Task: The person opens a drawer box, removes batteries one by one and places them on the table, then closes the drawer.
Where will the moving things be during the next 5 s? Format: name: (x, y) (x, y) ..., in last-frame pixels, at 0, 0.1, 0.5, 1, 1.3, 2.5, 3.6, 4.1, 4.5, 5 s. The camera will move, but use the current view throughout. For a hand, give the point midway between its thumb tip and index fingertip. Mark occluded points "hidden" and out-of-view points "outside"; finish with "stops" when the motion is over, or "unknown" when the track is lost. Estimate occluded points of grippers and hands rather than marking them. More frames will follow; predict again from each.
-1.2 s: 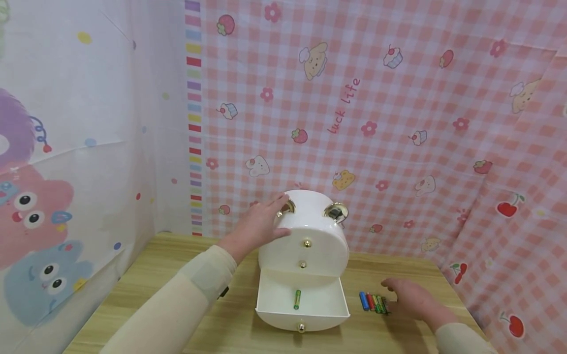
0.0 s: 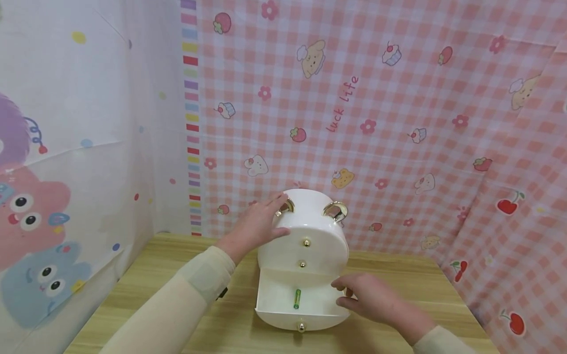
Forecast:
green and gold battery: (297, 298) (297, 298) (297, 298) (297, 298) (297, 298) (293, 299) (300, 302) (304, 296) (315, 292) (338, 288)
right hand: (331, 291) (328, 292) (315, 294) (302, 297) (298, 297) (289, 297) (296, 302) (299, 294) (311, 291) (331, 285)

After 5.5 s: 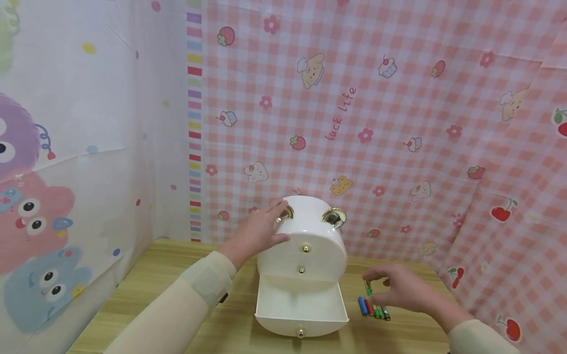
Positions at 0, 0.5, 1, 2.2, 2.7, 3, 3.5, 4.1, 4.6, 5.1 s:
green and gold battery: (368, 288) (387, 285) (402, 286) (425, 305) (416, 309) (407, 310) (397, 311) (391, 310) stops
right hand: (358, 286) (377, 283) (389, 284) (411, 299) (403, 302) (395, 303) (387, 304) (382, 304) stops

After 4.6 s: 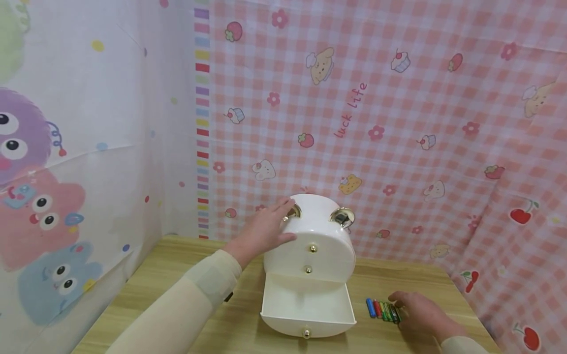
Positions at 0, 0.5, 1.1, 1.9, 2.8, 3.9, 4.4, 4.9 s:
right hand: (390, 307) (389, 307) (376, 304) (346, 337) (317, 328) (302, 331) (300, 329) (301, 325)

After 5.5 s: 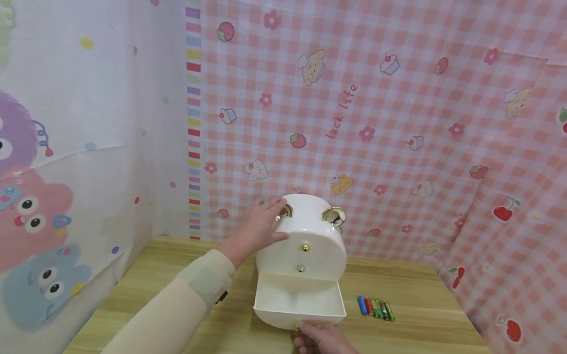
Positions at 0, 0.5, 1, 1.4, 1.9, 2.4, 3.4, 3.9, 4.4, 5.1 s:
white drawer with gold knob: (299, 306) (299, 303) (299, 298) (298, 296) (298, 293) (298, 290) (298, 286) stops
right hand: (293, 322) (293, 318) (293, 313) (292, 307) (293, 300) (293, 296) (292, 288) stops

